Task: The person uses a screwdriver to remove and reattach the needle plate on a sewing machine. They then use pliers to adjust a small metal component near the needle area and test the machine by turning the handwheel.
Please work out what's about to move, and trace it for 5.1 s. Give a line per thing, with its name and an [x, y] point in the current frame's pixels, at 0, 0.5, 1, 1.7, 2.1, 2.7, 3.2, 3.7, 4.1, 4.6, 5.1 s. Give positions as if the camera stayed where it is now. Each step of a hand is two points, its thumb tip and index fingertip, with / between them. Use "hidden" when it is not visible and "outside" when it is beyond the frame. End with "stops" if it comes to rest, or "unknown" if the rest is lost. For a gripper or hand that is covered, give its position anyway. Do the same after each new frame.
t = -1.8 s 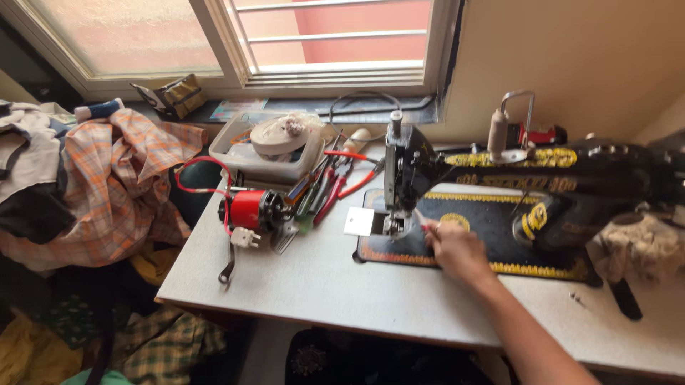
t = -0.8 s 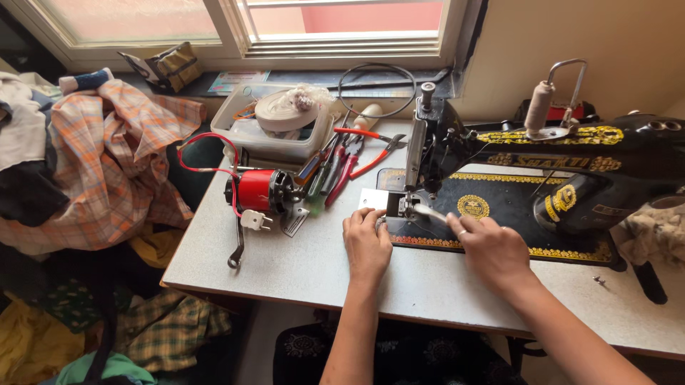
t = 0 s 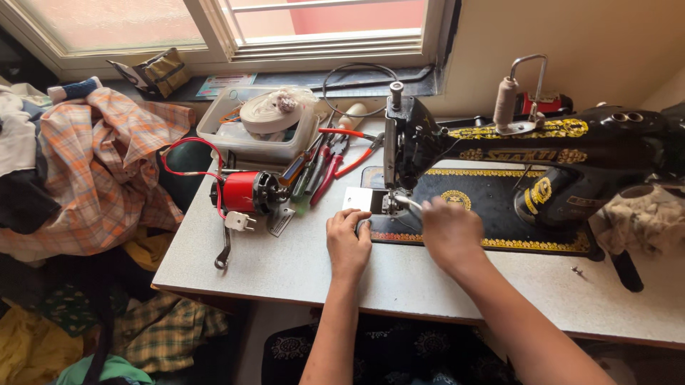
red and white toothbrush: [426, 210] [437, 196] [432, 205] [432, 198] [430, 200] [427, 213] [446, 219] [469, 193] [452, 206] [439, 221] [424, 219]
left hand: [366, 225]/[369, 217] [365, 224]/[370, 219] [366, 224]/[370, 218] [367, 225]/[371, 221] [365, 225]/[370, 219] [362, 224]/[367, 221] [355, 221]/[360, 214] [355, 220]/[361, 214] [357, 220]/[363, 214] [357, 223]/[363, 218] [375, 224]/[382, 234]
right hand: [427, 212]/[436, 224] [446, 206]/[448, 207] [436, 211]/[434, 207] [438, 197]/[431, 194] [429, 205]/[426, 201] [439, 223]/[440, 227] [454, 225]/[466, 230] [477, 196]/[472, 199] [471, 215]/[456, 213] [446, 227]/[447, 222] [440, 228]/[444, 232]

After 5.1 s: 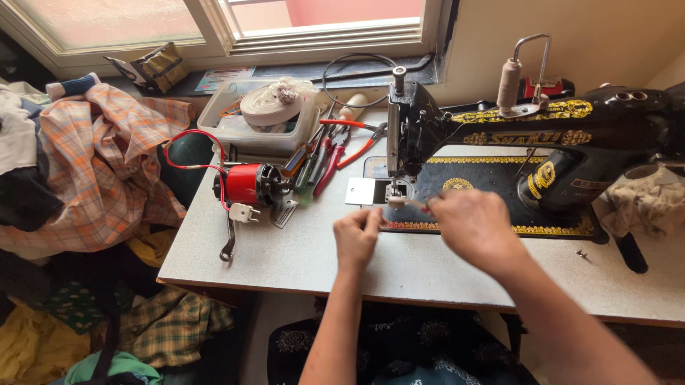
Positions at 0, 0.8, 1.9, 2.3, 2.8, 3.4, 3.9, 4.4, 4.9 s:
red and white toothbrush: [426, 205] [340, 219] [349, 202] [344, 204] [355, 207] [322, 195] [321, 207] [358, 206] [365, 212]
left hand: [377, 212]/[385, 222] [331, 224]/[341, 213] [348, 201]/[361, 196] [351, 207]/[355, 205] [351, 206]/[365, 195] [323, 199]/[341, 189] [318, 211]/[322, 197] [356, 214]/[355, 204] [358, 214]/[364, 214]
right hand: [443, 213]/[447, 217] [428, 174]/[425, 180] [452, 149]/[449, 153] [437, 168]/[429, 157] [427, 175]/[419, 164] [430, 171]/[425, 166] [435, 166]/[433, 163] [432, 178]/[422, 158] [431, 182]/[426, 167]

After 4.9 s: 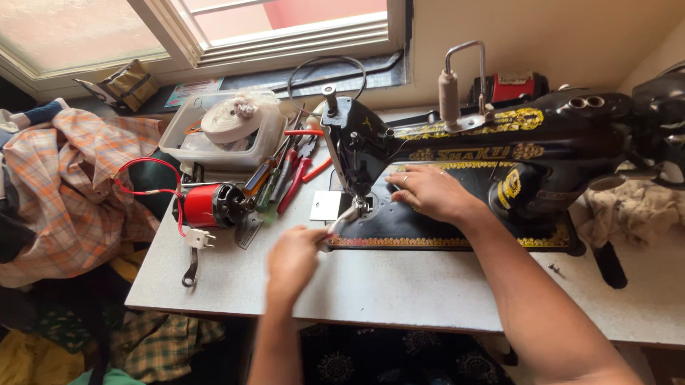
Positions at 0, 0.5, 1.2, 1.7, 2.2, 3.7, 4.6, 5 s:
red and white toothbrush: [327, 232] [309, 200] [291, 208] [310, 234] [329, 224] [329, 222] [348, 232] [389, 213]
left hand: [320, 235]/[327, 234] [308, 201]/[314, 200] [293, 206]/[294, 211] [315, 244]/[314, 237] [327, 232]/[333, 224] [328, 241]/[329, 223] [348, 246]/[345, 210] [415, 231]/[397, 207]
right hand: [392, 196]/[389, 179] [391, 202]/[389, 182] [390, 204]/[385, 184] [389, 206]/[382, 183] [387, 196]/[382, 176] [368, 138]/[359, 135] [385, 185]/[385, 184] [386, 194]/[388, 206]

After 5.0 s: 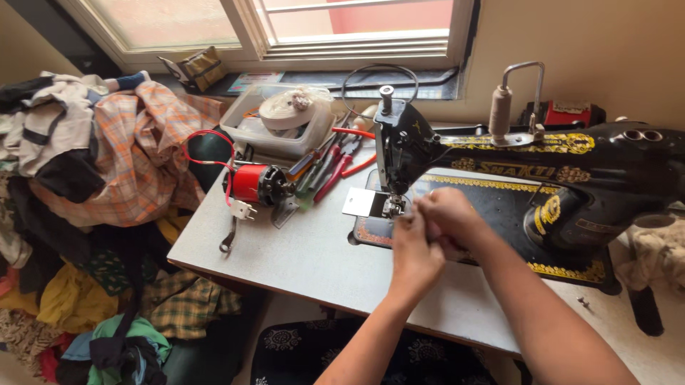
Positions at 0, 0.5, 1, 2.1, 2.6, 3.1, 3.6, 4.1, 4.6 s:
red and white toothbrush: [415, 217] [450, 189] [419, 231] [441, 212] [436, 215] [459, 219] [445, 187] [426, 191] [426, 203]
left hand: [438, 237]/[424, 211] [344, 222]/[342, 210] [334, 206]/[338, 202] stops
right hand: [415, 199]/[415, 212] [441, 191]/[445, 197] [396, 216]/[404, 221] [440, 217]/[435, 218] [435, 214]/[431, 211] [454, 215]/[451, 210] [425, 185]/[422, 188] [415, 184]/[415, 185] [417, 199]/[429, 205]

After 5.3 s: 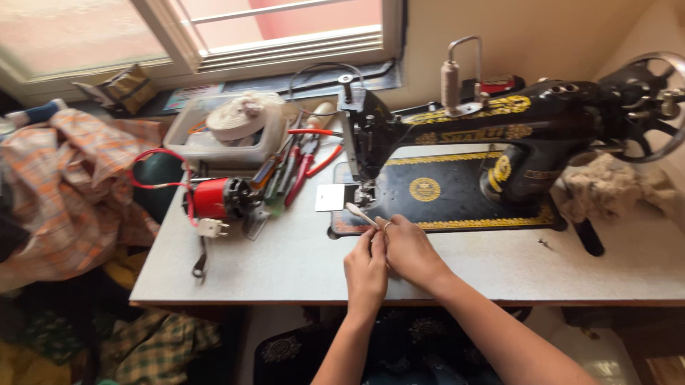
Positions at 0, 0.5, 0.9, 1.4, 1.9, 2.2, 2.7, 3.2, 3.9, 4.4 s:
red and white toothbrush: [377, 226] [310, 224] [330, 217] [319, 149] [335, 189] [310, 131] [307, 135] [291, 191] [275, 219] [275, 219]
square shiny slide plate: [330, 197] [330, 197] [330, 197] [330, 197] [330, 197] [330, 197] [330, 197] [330, 197] [329, 197] [349, 196]
left hand: [380, 236]/[381, 234] [318, 241]/[320, 224] [330, 225]/[333, 218] [340, 194]/[329, 156] [349, 204]/[349, 186] [327, 158]/[325, 135] [322, 151]/[326, 131] [292, 212]/[292, 200] [326, 205]/[319, 203] [336, 200]/[331, 198]
right hand: [380, 230]/[378, 216] [382, 231]/[367, 225] [400, 168]/[401, 171] [391, 163]/[390, 158] [376, 162]/[377, 151] [375, 162]/[371, 149] [376, 166]/[372, 151] [395, 167]/[396, 168] [399, 173]/[405, 181] [396, 171]/[400, 177]

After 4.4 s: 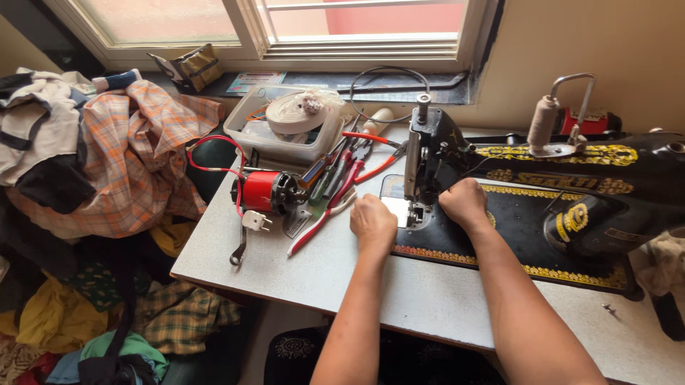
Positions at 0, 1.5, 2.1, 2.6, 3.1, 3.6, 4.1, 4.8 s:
square shiny slide plate: [394, 211] [394, 212] [386, 209] [382, 211] [375, 214] stops
left hand: [379, 211]/[375, 208] [411, 223]/[378, 198] [400, 218]/[369, 194] [383, 212]/[368, 196] [283, 231]/[287, 222] [295, 240]/[274, 233] [297, 238]/[274, 219] [306, 238]/[281, 224]
right hand: [447, 191]/[450, 199] [440, 196]/[445, 194] [436, 195]/[448, 198] [444, 195]/[444, 190] [440, 188]/[447, 192] [429, 256]/[444, 248] [332, 260]/[324, 245] [297, 241]/[306, 205]

